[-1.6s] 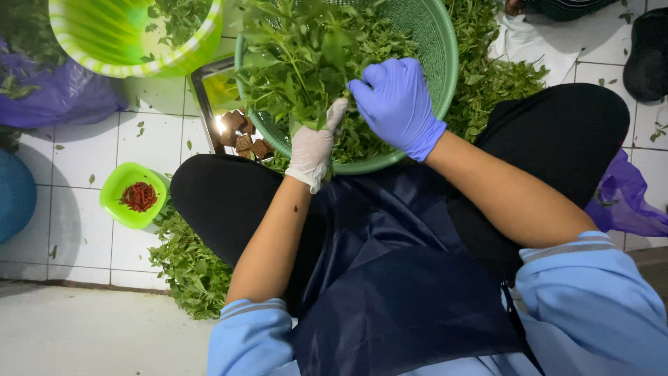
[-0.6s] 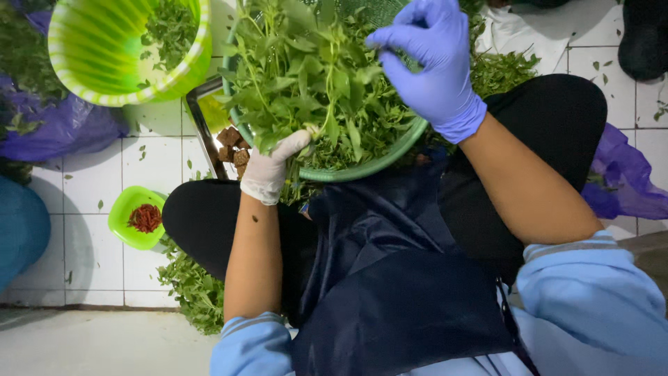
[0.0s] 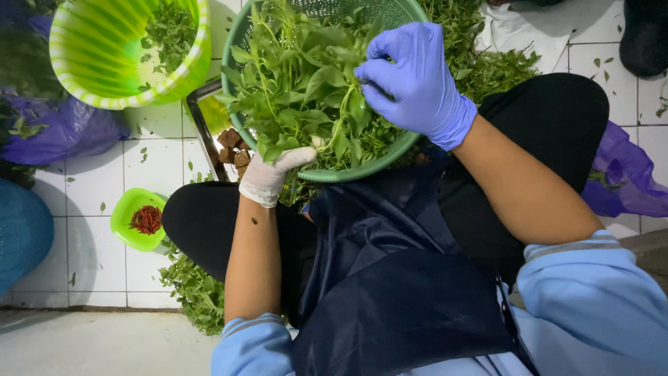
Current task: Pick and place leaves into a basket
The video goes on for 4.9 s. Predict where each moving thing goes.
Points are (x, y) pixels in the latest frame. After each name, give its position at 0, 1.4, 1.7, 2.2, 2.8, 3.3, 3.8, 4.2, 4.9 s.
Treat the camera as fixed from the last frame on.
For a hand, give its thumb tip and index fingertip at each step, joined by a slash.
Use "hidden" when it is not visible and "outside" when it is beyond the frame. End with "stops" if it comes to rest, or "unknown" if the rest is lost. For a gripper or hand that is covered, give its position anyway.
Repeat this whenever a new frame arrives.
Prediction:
bunch of leafy green stems: (292, 88) (282, 82) (289, 79) (279, 82) (282, 76) (281, 80) (289, 80) (279, 83) (289, 89)
left hand: (316, 158)/(312, 132) (325, 149)/(314, 124) (316, 146)/(312, 127) (314, 140)/(309, 119) (304, 132)/(311, 121) (318, 148)/(320, 128) (334, 146)/(332, 128) (318, 139)/(314, 120) (318, 146)/(321, 134)
right hand: (365, 75)/(365, 80) (344, 108)/(350, 89) (355, 90)/(359, 86) (395, 42)/(390, 40) (354, 77)/(357, 71) (360, 86)/(355, 80) (344, 107)/(349, 111) (362, 82)/(361, 83) (363, 89)/(357, 92)

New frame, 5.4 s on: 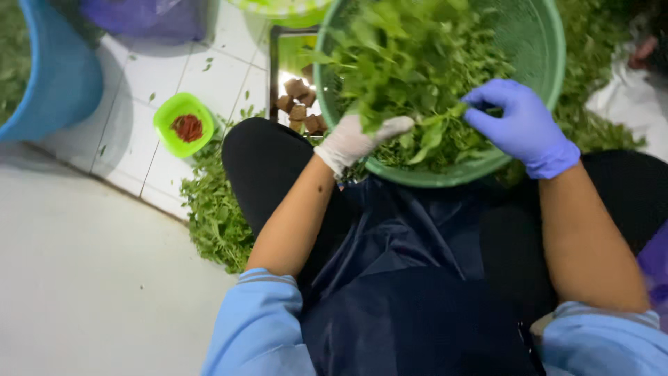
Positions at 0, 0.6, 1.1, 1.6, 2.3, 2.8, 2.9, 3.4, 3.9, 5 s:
bunch of leafy green stems: (402, 71) (399, 73) (405, 68) (411, 63) (329, 48) (384, 64) (388, 65) (365, 61) (341, 53) (345, 55)
left hand: (412, 129)/(411, 105) (375, 98)/(388, 100) (407, 117)/(418, 115) (419, 124)/(416, 102) (366, 121)/(369, 108) (361, 116)/(380, 113) (393, 139)/(392, 116) (381, 131)/(376, 108) (368, 119)/(371, 108) (375, 112)/(365, 94)
right hand: (466, 117)/(464, 107) (433, 116)/(431, 111) (440, 100)/(438, 101) (476, 78)/(471, 76) (501, 65)/(494, 58) (472, 78)/(463, 77) (466, 83)/(453, 84) (451, 97)/(444, 100) (509, 51)/(507, 50) (433, 105)/(434, 104)

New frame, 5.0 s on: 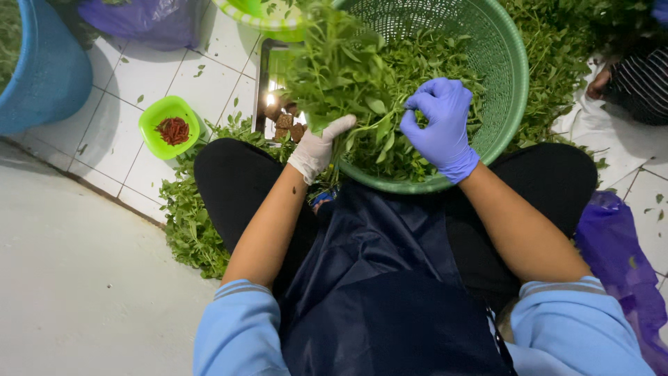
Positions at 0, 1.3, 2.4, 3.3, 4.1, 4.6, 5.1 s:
bunch of leafy green stems: (332, 69) (349, 83) (364, 86) (370, 89) (372, 93) (352, 81) (342, 76)
left hand: (358, 123)/(350, 106) (367, 138)/(359, 115) (368, 141)/(356, 127) (380, 164)/(371, 136) (363, 161)/(362, 147) (357, 128)/(355, 137) (338, 115)/(350, 120)
right hand: (411, 117)/(411, 117) (394, 116)/(392, 112) (387, 120)/(391, 124) (397, 123)/(405, 121) (434, 89)/(432, 83) (444, 81)/(444, 71) (442, 78)/(441, 69)

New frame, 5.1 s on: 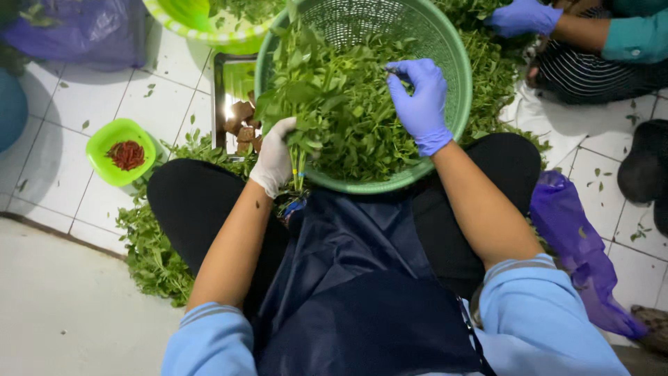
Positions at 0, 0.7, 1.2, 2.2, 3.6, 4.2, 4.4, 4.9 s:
bunch of leafy green stems: (296, 86) (316, 95) (315, 89) (281, 71) (306, 79) (320, 87) (323, 91) (281, 73)
left hand: (297, 124)/(309, 128) (310, 140)/(321, 146) (318, 131)/(313, 155) (300, 116)/(298, 120) (320, 131)/(316, 114) (331, 140)/(328, 122) (343, 152)/(329, 119) (306, 126)/(304, 128)
right hand: (392, 81)/(391, 73) (356, 113)/(355, 98) (362, 118)/(365, 118) (361, 118)/(356, 107) (398, 80)/(397, 67) (373, 119)/(376, 115) (373, 116)/(376, 112) (409, 73)/(411, 73)

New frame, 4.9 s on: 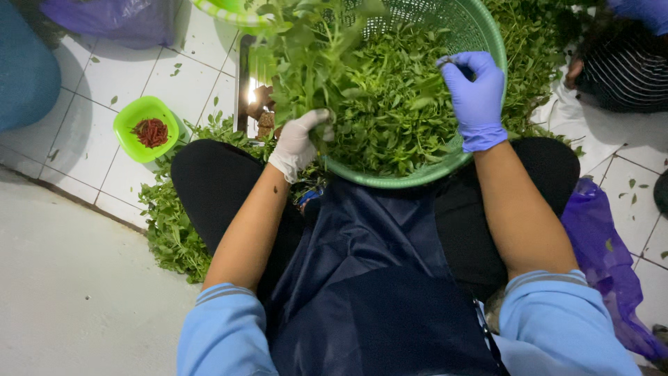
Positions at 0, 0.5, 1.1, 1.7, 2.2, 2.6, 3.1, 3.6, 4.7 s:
bunch of leafy green stems: (311, 61) (322, 60) (317, 38) (339, 13) (336, 9) (339, 14) (350, 21) (368, 25) (399, 55)
left hand: (332, 117)/(330, 119) (339, 116)/(342, 119) (346, 98)/(347, 98) (361, 53)/(364, 59) (362, 66)/(365, 64) (359, 76)/(356, 79) (363, 89)/(350, 93) (375, 79)/(379, 80) (395, 111)/(394, 121)
right hand: (445, 67)/(447, 67) (413, 82)/(410, 77) (387, 104)/(383, 80) (414, 68)/(399, 56) (452, 61)/(451, 42) (525, 96)/(528, 65) (449, 100)/(440, 84) (466, 124)/(451, 127) (412, 117)/(413, 116)

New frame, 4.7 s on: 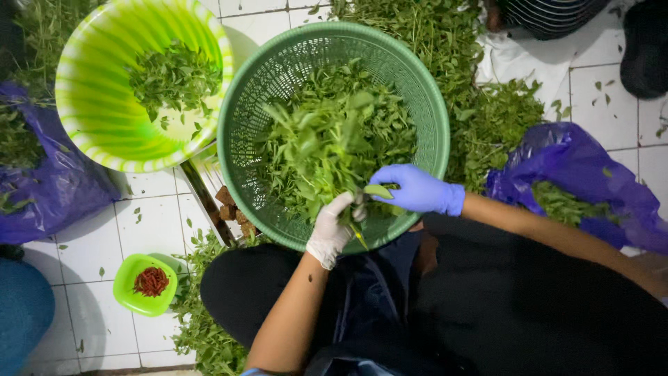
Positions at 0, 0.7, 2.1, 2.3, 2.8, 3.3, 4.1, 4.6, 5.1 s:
bunch of leafy green stems: (329, 146) (298, 156) (272, 178) (275, 183) (289, 167) (305, 156) (250, 196) (246, 198) (257, 200)
left hand: (354, 199)/(358, 207) (330, 184)/(331, 189) (321, 225)/(323, 201) (314, 225)/(316, 200) (321, 219)/(327, 191) (339, 215)/(344, 188) (302, 227)/(307, 201) (286, 219)/(288, 214) (308, 223)/(300, 216)
right hand: (372, 203)/(373, 198) (344, 183)/(365, 181) (327, 188)/(307, 203) (325, 206)/(318, 214) (344, 205)/(346, 205) (370, 199)/(368, 203) (418, 129)/(411, 117) (350, 203)/(349, 185) (333, 212)/(330, 207)

